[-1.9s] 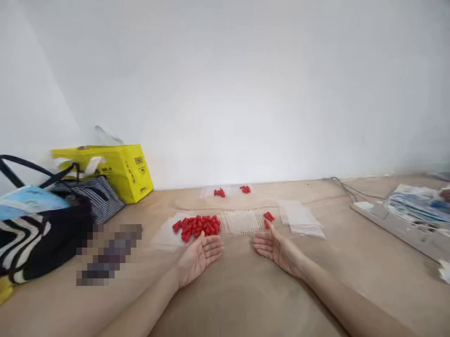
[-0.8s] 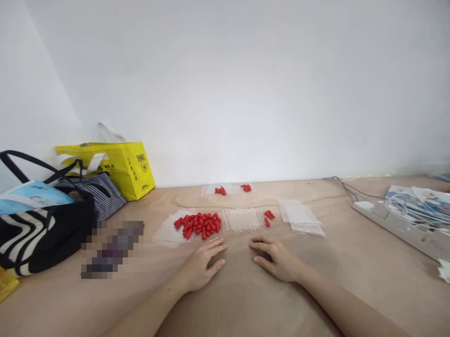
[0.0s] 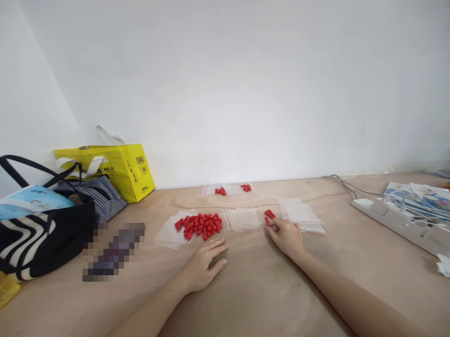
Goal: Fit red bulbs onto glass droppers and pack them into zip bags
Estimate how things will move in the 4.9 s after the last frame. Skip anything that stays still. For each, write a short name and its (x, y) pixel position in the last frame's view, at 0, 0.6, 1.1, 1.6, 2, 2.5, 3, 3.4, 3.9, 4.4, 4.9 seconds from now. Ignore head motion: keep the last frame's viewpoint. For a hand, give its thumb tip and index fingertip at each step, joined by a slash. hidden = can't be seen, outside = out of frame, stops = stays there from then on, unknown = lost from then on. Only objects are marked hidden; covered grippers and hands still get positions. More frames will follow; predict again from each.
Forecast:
red rubber bulb: (268, 221) (271, 222) (272, 222) (272, 222) (272, 222) (271, 222) (274, 218) (233, 237) (222, 234) (227, 242) (227, 245)
clear glass dropper tube: hidden hidden hidden hidden (264, 211) (272, 200) (257, 218) (239, 238) (241, 234) (239, 241) (240, 243)
left hand: (226, 262)/(230, 248) (226, 263)/(230, 248) (226, 262)/(231, 248) (226, 262)/(231, 248) (226, 262)/(230, 247) (226, 262)/(230, 248) (226, 262)/(231, 249) (235, 243)/(240, 241) (226, 237)/(226, 235) (230, 243)/(233, 241) (231, 245)/(233, 248)
right hand: (271, 227)/(270, 229) (272, 225)/(271, 226) (272, 224)/(272, 227) (271, 210)/(270, 211) (262, 209)/(268, 210) (271, 198)/(270, 206) (271, 219)/(275, 224) (232, 243)/(236, 249) (247, 238)/(239, 236) (244, 242)/(235, 240) (244, 244)/(240, 246)

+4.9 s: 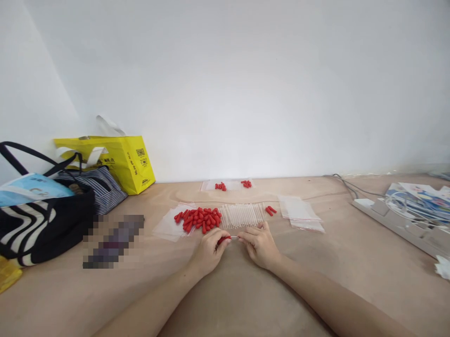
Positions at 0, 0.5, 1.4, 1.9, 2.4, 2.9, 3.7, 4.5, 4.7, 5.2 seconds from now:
red rubber bulb: (225, 239) (228, 241) (229, 239) (230, 240) (229, 240) (228, 238) (268, 202) (274, 207) stops
red rubber bulb: (269, 212) (269, 212) (269, 212) (269, 212) (269, 212) (269, 212) (269, 212) (267, 210) (245, 222) (232, 238)
red rubber bulb: (272, 210) (272, 210) (272, 210) (272, 210) (272, 210) (272, 210) (272, 210) (270, 207) (252, 220) (228, 239)
clear glass dropper tube: (238, 238) (238, 240) (237, 238) (238, 240) (237, 240) (238, 238) (276, 209) hidden hidden hidden
left hand: (229, 239)/(231, 242) (230, 242)/(232, 245) (230, 239)/(235, 235) (231, 239)/(236, 240) (232, 239)/(236, 242) (233, 242)/(233, 237) (228, 243)/(230, 229) (228, 244)/(231, 239) (228, 243)/(232, 229) (230, 242)/(232, 243)
right hand: (242, 239)/(238, 240) (243, 241)/(238, 243) (243, 239)/(240, 239) (243, 240)/(240, 241) (242, 240)/(240, 242) (241, 240)/(239, 240) (276, 209)/(274, 210) (275, 207)/(274, 210) (255, 223)/(252, 225) (265, 209)/(266, 212)

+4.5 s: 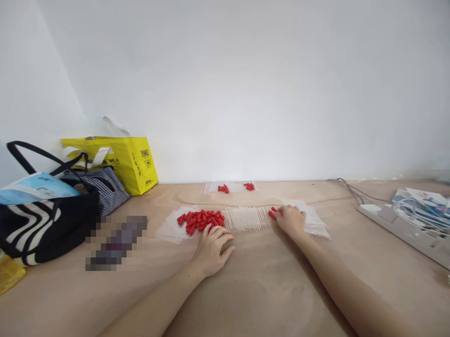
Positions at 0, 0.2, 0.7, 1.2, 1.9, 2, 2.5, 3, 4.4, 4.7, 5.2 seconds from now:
red rubber bulb: (272, 214) (251, 226) (238, 242) (238, 245) (232, 238) (232, 238) (232, 241) (232, 245) (257, 207) (273, 214) (273, 211)
red rubber bulb: (275, 211) (257, 224) (233, 243) (232, 246) hidden hidden hidden hidden hidden hidden hidden
clear glass dropper tube: hidden hidden (267, 218) (267, 218) (245, 237) (243, 237) (242, 241) (240, 245) (266, 215) hidden hidden
left hand: (232, 247)/(235, 243) (232, 247)/(236, 232) (234, 246)/(235, 247) (238, 250)/(240, 245) (229, 241)/(236, 236) (230, 241)/(236, 238) (234, 241)/(236, 243) (234, 245)/(235, 249) (230, 248)/(233, 232) (231, 249)/(235, 240) (232, 250)/(234, 247)
right hand: (279, 211)/(278, 213) (259, 226)/(256, 229) (269, 213)/(270, 215) (268, 214)/(270, 218) (258, 241)/(248, 237) (256, 241)/(246, 239) (253, 243)/(243, 241) (253, 245)/(243, 247) (269, 220)/(266, 219) (281, 216)/(281, 218) (271, 220)/(274, 223)

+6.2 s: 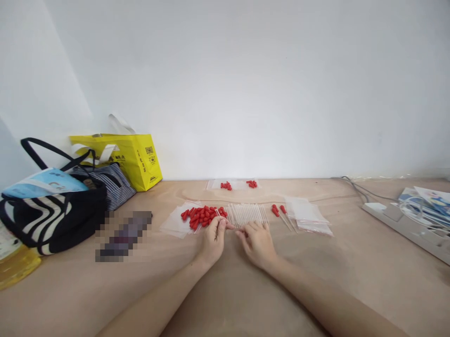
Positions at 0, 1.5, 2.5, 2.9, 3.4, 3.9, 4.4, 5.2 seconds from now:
red rubber bulb: (228, 226) (258, 222) (250, 229) (250, 228) (250, 228) (250, 232) (248, 236) (245, 235)
clear glass dropper tube: (237, 228) (241, 224) (238, 228) (238, 230) (238, 229) (240, 233) (239, 238) (238, 236)
left hand: (224, 220)/(229, 225) (229, 232)/(235, 228) (234, 231)/(232, 230) (232, 232)/(239, 230) (233, 231)/(239, 230) (236, 233)/(239, 234) (236, 237)/(240, 239) (235, 235)/(239, 235)
right hand: (241, 231)/(241, 235) (257, 224)/(257, 223) (247, 232)/(245, 232) (248, 230)/(246, 231) (247, 231)/(245, 230) (247, 232)/(245, 235) (245, 238)/(244, 239) (247, 235)/(242, 233)

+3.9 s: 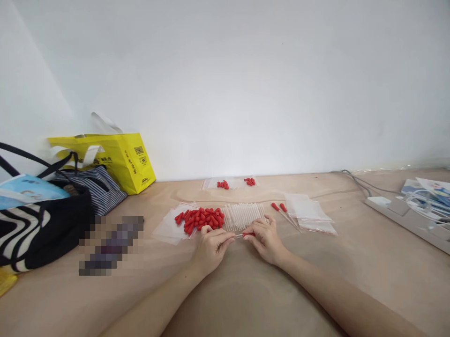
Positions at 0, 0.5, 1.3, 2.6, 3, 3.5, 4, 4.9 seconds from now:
red rubber bulb: (248, 235) (247, 241) (244, 240) (246, 238) (248, 234) (246, 218) (261, 196) (268, 206)
clear glass dropper tube: (238, 237) (237, 243) (236, 241) (235, 238) (236, 235) (236, 227) (265, 209) (274, 216)
left hand: (233, 238)/(237, 238) (234, 242)/(238, 244) (232, 240)/(237, 239) (232, 238)/(237, 241) (231, 238)/(234, 238) (230, 235)/(235, 240) (230, 236)/(232, 234) (217, 228)/(218, 219)
right hand: (245, 235)/(243, 238) (243, 243)/(243, 244) (246, 239)/(240, 237) (242, 241)/(240, 236) (245, 235)/(244, 234) (246, 225)/(248, 214) (260, 208)/(264, 216) (272, 209)/(280, 215)

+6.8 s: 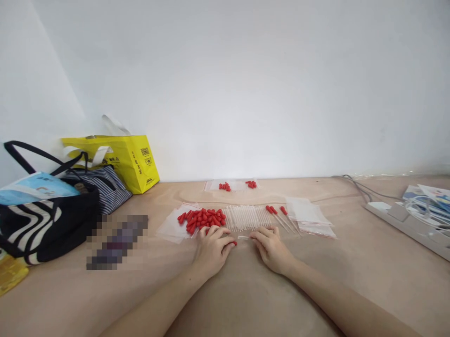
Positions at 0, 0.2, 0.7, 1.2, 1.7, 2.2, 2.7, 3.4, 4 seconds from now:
red rubber bulb: (233, 243) (230, 238) (233, 238) (233, 244) (234, 244) (232, 241) (233, 240) (278, 210) (279, 209)
clear glass dropper tube: (245, 238) (244, 237) (243, 239) (243, 242) (243, 243) (243, 240) (243, 240) (285, 217) (284, 218)
left hand: (233, 242)/(237, 243) (231, 239)/(234, 239) (233, 239)/(237, 239) (235, 242)/(238, 245) (235, 243)/(238, 247) (237, 243)/(238, 235) (235, 238)/(236, 243) (228, 241)/(232, 227) (218, 229)/(219, 223)
right hand: (257, 239)/(248, 241) (256, 239)/(248, 241) (252, 242)/(245, 241) (253, 242)/(245, 244) (252, 243)/(246, 245) (250, 240)/(245, 242) (250, 240)/(246, 241) (286, 214)/(286, 221) (279, 214)/(283, 218)

